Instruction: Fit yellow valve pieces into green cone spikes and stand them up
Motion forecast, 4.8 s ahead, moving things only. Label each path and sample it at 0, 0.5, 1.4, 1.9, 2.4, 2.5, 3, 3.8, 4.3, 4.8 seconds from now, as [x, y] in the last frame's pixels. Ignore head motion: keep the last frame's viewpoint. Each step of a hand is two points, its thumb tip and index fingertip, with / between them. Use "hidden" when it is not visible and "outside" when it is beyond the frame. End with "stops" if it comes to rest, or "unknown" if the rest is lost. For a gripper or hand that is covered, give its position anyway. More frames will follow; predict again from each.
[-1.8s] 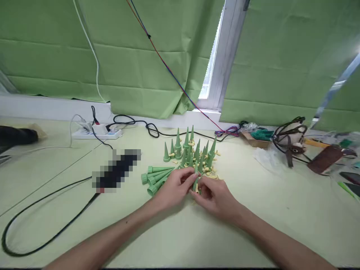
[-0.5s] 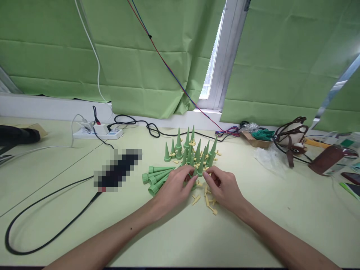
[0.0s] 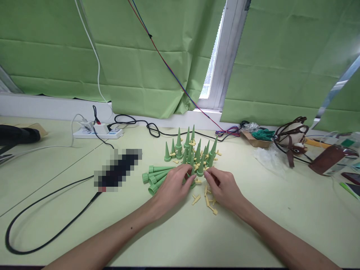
yellow valve piece: hidden hidden hidden [207, 192] [204, 184] [206, 180] [203, 178] [206, 171] stops
left hand: [194, 175]/[193, 177] [200, 180]/[201, 179] [211, 209]/[208, 212] [212, 207]/[208, 211] [201, 184]/[203, 189] [200, 183]/[202, 186] [199, 180]/[200, 185] [194, 176]/[195, 178] [195, 180]/[193, 170] [195, 184]/[195, 181]
right hand: [206, 173]/[210, 184] [208, 169]/[212, 181] [206, 171]/[211, 182] [206, 172]/[212, 183] [207, 170]/[215, 183] [207, 170]/[214, 184] [206, 173]/[210, 185] [209, 171]/[207, 176] stops

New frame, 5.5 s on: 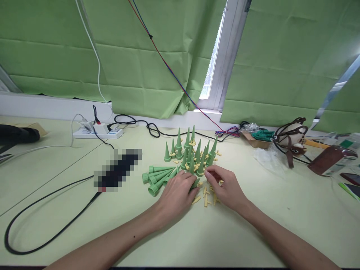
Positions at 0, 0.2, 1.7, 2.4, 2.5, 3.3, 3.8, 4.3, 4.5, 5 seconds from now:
green cone spike: [195, 183] [195, 183] [191, 173] stops
left hand: [196, 187]/[193, 192] [196, 187]/[193, 193] [201, 176]/[197, 181] [200, 174]/[198, 179] stops
right hand: [207, 172]/[205, 177] [206, 173]/[205, 178] [206, 174]/[204, 178] [206, 174]/[204, 179] [206, 174]/[205, 178] [206, 174]/[205, 178] [206, 175]/[204, 180] [205, 176]/[203, 179] [205, 177]/[202, 178] [204, 179]/[199, 178]

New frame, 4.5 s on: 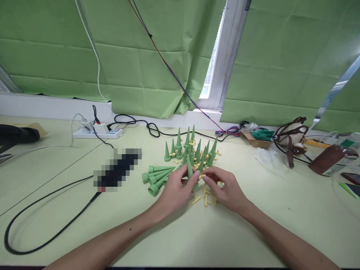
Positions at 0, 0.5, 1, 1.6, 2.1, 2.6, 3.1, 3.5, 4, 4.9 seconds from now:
right hand: [205, 177]/[202, 178] [204, 179]/[199, 178] [203, 180]/[200, 180] [203, 179]/[203, 187] [202, 181]/[200, 178] [202, 181]/[200, 183] [201, 182]/[198, 180] [202, 182]/[199, 184] [201, 183]/[199, 185] [201, 185]/[199, 183]

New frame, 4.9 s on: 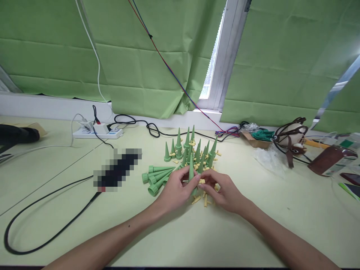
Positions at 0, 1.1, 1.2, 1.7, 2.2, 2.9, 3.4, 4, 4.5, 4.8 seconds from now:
green cone spike: [191, 175] [192, 175] [192, 175] [191, 175] [192, 175] [192, 175] [192, 177] [196, 179] stops
left hand: [202, 176]/[196, 183] [202, 176]/[199, 182] [202, 176]/[199, 184] [202, 175]/[199, 182] [202, 176]/[198, 184] [202, 176]/[199, 183] [203, 179]/[199, 183] [199, 181]/[198, 187] stops
right hand: [201, 185]/[199, 183] [202, 184]/[202, 188] [202, 185]/[204, 190] [201, 184]/[198, 183] [202, 184]/[203, 191] [202, 183]/[201, 187] [203, 182]/[203, 185] [203, 182]/[204, 187] [205, 183]/[207, 191] [204, 183]/[206, 190]

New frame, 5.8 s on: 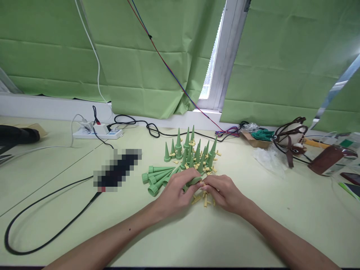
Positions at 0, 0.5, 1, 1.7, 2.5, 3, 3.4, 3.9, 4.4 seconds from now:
green cone spike: [195, 181] [193, 176] [191, 175] [195, 181] [199, 185] [200, 184] [211, 171] [224, 165] [217, 164]
yellow valve piece: [203, 185] [203, 182] [202, 180] [202, 186] hidden hidden [215, 177] hidden hidden
left hand: [200, 182]/[200, 188] [202, 179]/[200, 184] [202, 175]/[199, 182] [201, 172]/[204, 182] [206, 186]/[205, 195] [207, 187]/[209, 185] [201, 179]/[203, 176] [199, 182]/[203, 184] [200, 186]/[204, 189]
right hand: [205, 185]/[207, 194] [203, 183]/[205, 192] [203, 181]/[203, 188] [207, 177]/[207, 188] [205, 180]/[204, 181] [208, 178]/[206, 180] [219, 165]/[217, 169] [226, 155]/[226, 161] [218, 157]/[218, 161]

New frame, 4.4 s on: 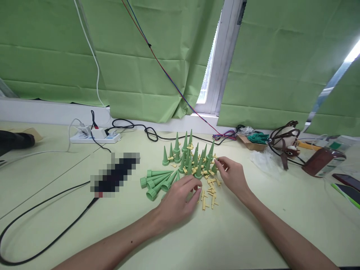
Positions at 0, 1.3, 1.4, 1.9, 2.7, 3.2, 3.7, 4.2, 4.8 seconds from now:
left hand: [199, 189]/[202, 192] [171, 168]/[176, 165] [172, 168]/[178, 166] [177, 166]/[177, 171] [178, 166]/[184, 167] [178, 166]/[179, 168] [179, 166]/[181, 168] [176, 169]/[179, 170] [176, 171]/[177, 170]
right hand: [216, 160]/[215, 164] [196, 201]/[193, 204] [191, 213]/[192, 218] [194, 209]/[196, 214] [194, 206]/[194, 210] [195, 204]/[194, 209] [197, 203]/[195, 209] [200, 197]/[198, 203] [211, 178]/[207, 179]

